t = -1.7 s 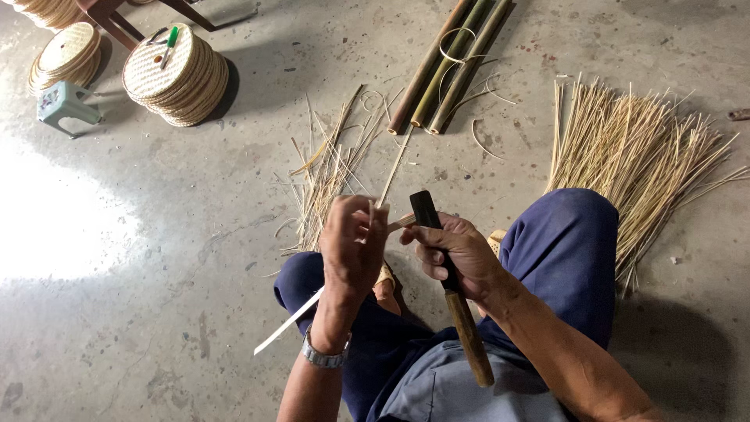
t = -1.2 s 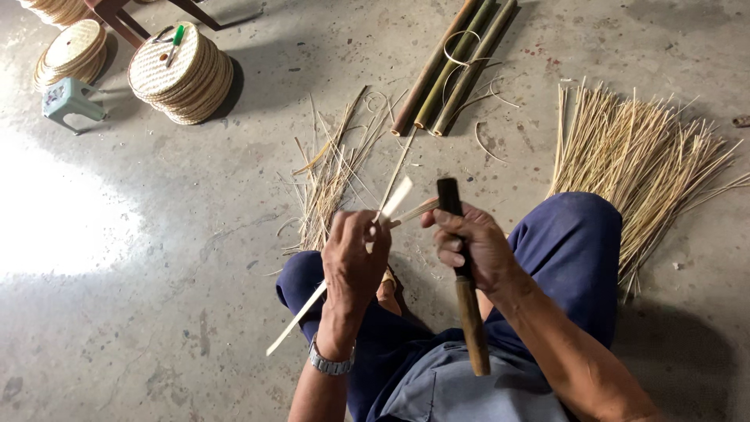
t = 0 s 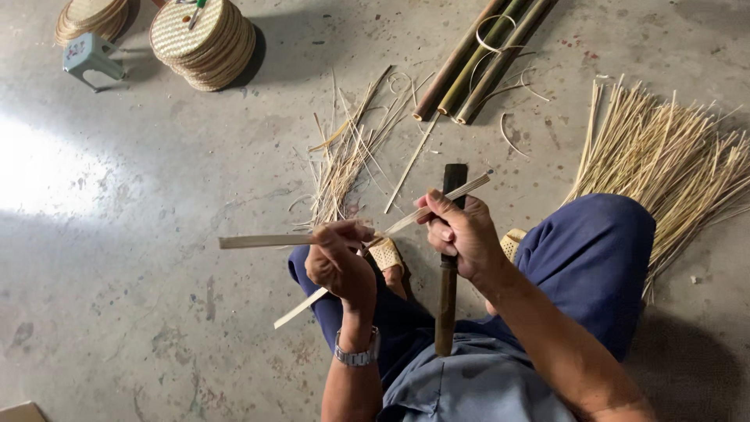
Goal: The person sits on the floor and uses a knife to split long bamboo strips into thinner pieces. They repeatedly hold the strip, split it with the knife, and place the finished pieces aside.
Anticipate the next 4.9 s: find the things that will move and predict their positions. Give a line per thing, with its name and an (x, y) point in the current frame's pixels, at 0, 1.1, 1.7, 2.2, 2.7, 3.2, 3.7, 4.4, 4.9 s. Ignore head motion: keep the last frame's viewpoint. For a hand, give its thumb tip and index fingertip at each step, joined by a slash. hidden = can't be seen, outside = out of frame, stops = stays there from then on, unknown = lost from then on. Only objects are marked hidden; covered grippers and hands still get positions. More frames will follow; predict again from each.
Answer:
wooden-handled knife: (449, 260) (466, 254) (516, 220) (561, 191) (541, 288) (524, 314) (476, 347) (462, 361) (465, 359)
long pale bamboo strip: (377, 240) (154, 280) (442, 196) (503, 167) (459, 153) (425, 167) (482, 186) (523, 224) (515, 226)
left hand: (318, 232)/(355, 226) (48, 324)/(27, 300) (304, 245)/(300, 229) (362, 263)/(356, 247) (381, 282)/(400, 263) (384, 277)/(400, 261) (398, 303)/(415, 303) (396, 332)/(408, 340) (387, 346)/(407, 334)
right hand: (439, 195)/(425, 206) (425, 202)/(420, 214) (505, 171)/(504, 174) (553, 138)/(551, 145) (551, 206)/(505, 228) (512, 258)/(493, 262) (430, 313)/(429, 277) (424, 331)/(407, 323) (428, 331)/(414, 329)

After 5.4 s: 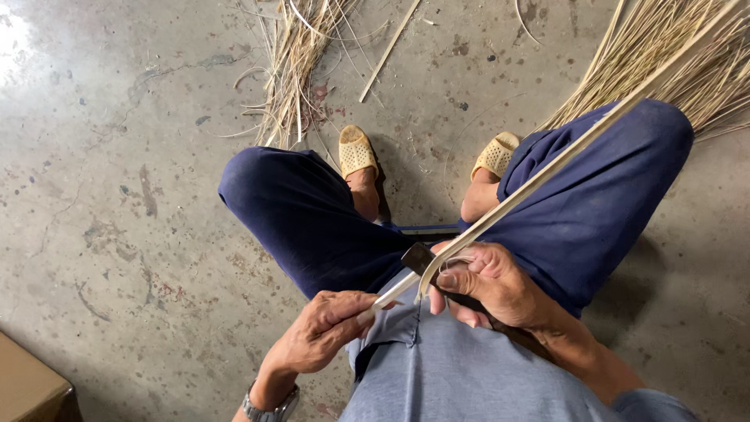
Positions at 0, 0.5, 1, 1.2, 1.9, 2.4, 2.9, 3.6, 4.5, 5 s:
wooden-handled knife: (483, 308) (476, 309) (466, 316) (470, 312) (472, 308) (462, 310) (472, 300) (597, 136) (528, 158) (545, 146)
long pale bamboo strip: (562, 158) (565, 160) (544, 156) (522, 177) (475, 213) (437, 240) (402, 271) (264, 301) (364, 214) (375, 207)
curled bamboo shaving: (427, 279) (416, 303) (424, 305) (428, 295) (372, 350) (379, 356) (362, 383) (368, 324) (422, 289) (422, 289)
left hand: (369, 317)/(391, 301) (400, 297)/(411, 295) (390, 310)/(406, 309) (379, 323)/(392, 323) (346, 348)/(362, 346) (382, 315)/(386, 303) (354, 339)/(352, 345) (233, 333)/(245, 329) (321, 256)/(317, 244) (310, 261)/(305, 251)
right hand: (450, 273)/(427, 262) (439, 279)/(413, 261) (432, 291)/(405, 279) (433, 285)/(409, 278) (431, 280)/(411, 276) (422, 286)/(404, 289) (435, 274)/(418, 269) (573, 70)/(568, 74) (522, 117)/(504, 119) (535, 92)/(539, 91)

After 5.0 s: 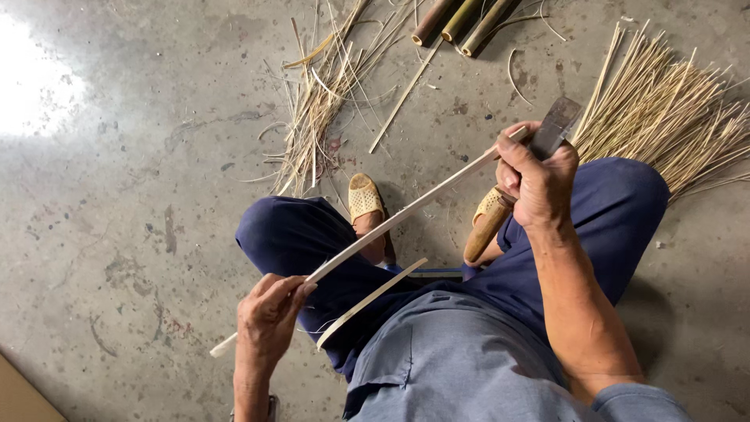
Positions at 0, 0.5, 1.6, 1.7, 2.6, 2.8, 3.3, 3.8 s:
wooden-handled knife: (519, 185) (490, 220) (500, 270) (537, 236) (643, 202) (680, 212) (564, 253) (534, 256)
long pale bamboo strip: (369, 238) (361, 263) (363, 294) (348, 298) (530, 97) (559, 57) (431, 207) (294, 273)
curled bamboo shaving: (368, 300) (368, 300) (368, 300) (368, 300) (392, 301) hidden hidden hidden
left hand: (310, 287)/(306, 278) (383, 268)/(383, 244) (379, 283)/(387, 281) (368, 287)/(375, 284) (382, 307)/(382, 299) (340, 215)/(339, 215) (537, 236)/(548, 177) (421, 267)/(435, 241)
right hand: (507, 140)/(511, 139) (469, 201)/(464, 192) (462, 223)/(440, 221) (509, 169)/(491, 155) (697, 140)/(688, 154) outside/(731, 166) (565, 198)/(567, 200) (557, 207)/(525, 196)

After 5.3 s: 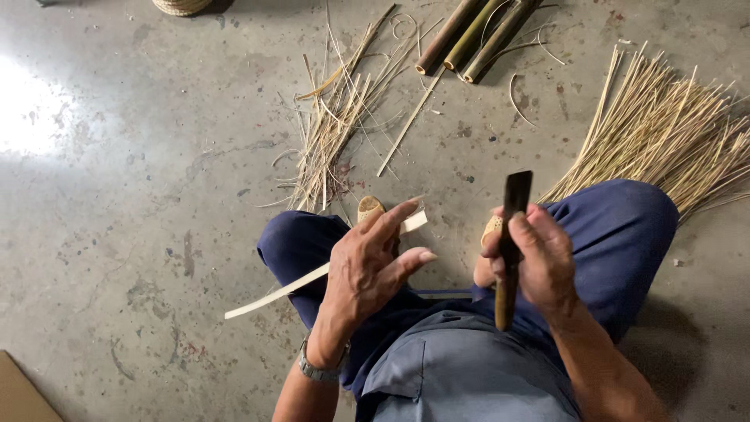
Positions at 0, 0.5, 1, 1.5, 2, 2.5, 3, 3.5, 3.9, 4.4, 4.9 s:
wooden-handled knife: (511, 252) (518, 304) (503, 320) (503, 320) (496, 321) (488, 305) (488, 295) (519, 277) (506, 273) (495, 275) (492, 272)
long pale bamboo strip: (328, 268) (335, 258) (321, 257) (320, 257) (321, 264) (317, 272) (323, 277) (349, 282) (349, 283) (356, 290) (352, 293)
left hand: (429, 259)/(409, 207) (447, 297)/(452, 259) (448, 312)/(452, 278) (444, 314)/(447, 280) (439, 312)/(447, 284) (436, 303)/(443, 271) (439, 297)/(448, 266) (407, 261)/(408, 224) (410, 256)/(412, 223) (418, 262)/(420, 230) (421, 252)/(419, 224)
right hand: (519, 221)/(499, 219) (472, 298)/(468, 283) (468, 322)/(464, 298) (466, 316)/(457, 294) (469, 309)/(464, 291) (465, 296)/(453, 277) (457, 305)/(446, 275) (478, 261)/(484, 210) (472, 255)/(456, 244) (461, 253)/(446, 257) (451, 244)/(455, 265)

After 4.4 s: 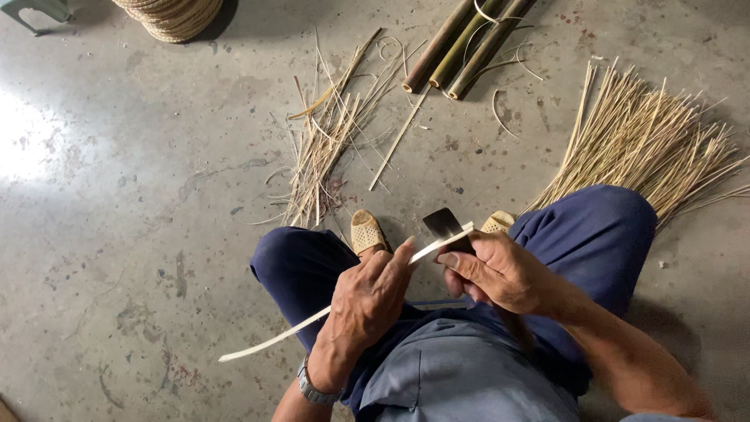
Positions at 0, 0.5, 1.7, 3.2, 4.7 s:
wooden-handled knife: (484, 281) (480, 279) (470, 254) (491, 238) (478, 278)
long pale bamboo strip: (349, 299) (345, 301) (364, 299) (393, 287) (383, 289)
left hand: (409, 270)/(410, 239) (412, 261)/(409, 233) (431, 237)/(426, 233) (426, 247)/(424, 226) (412, 283)/(412, 259)
right hand: (450, 261)/(436, 266) (441, 252)/(445, 273) (445, 224)/(440, 229) (475, 202)/(471, 205) (447, 247)/(435, 255)

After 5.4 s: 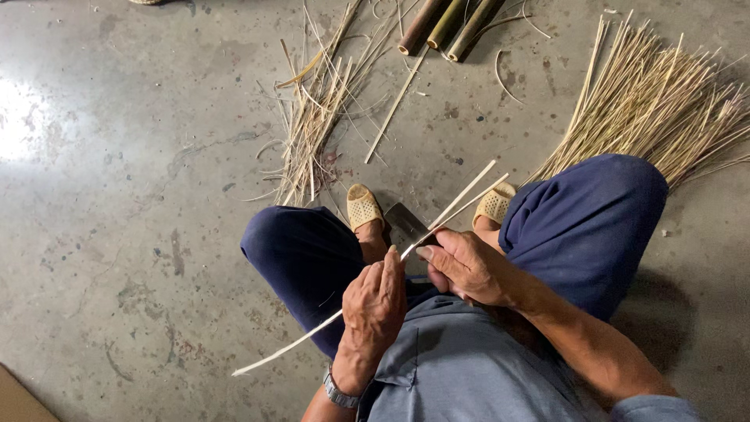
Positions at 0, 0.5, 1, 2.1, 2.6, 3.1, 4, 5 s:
wooden-handled knife: (459, 273) (470, 262) (472, 266) (481, 274) (466, 288) (482, 262) (466, 278) (466, 269)
long pale bamboo strip: (373, 287) (386, 284) (395, 283) (415, 262) (416, 261) (454, 222) (454, 201) (489, 180)
left hand: (398, 271)/(395, 242) (383, 290)/(378, 273) (406, 282)/(399, 254) (400, 278)/(396, 257) (407, 278)/(403, 261) (382, 283)/(381, 257) (406, 280)/(400, 265) (395, 278)/(390, 266)
right hand: (423, 254)/(434, 270) (436, 237)/(448, 258) (438, 243)/(447, 260) (453, 253)/(443, 264) (433, 266)/(418, 268) (457, 243)/(450, 255) (440, 260)/(429, 264) (437, 254)/(431, 262)

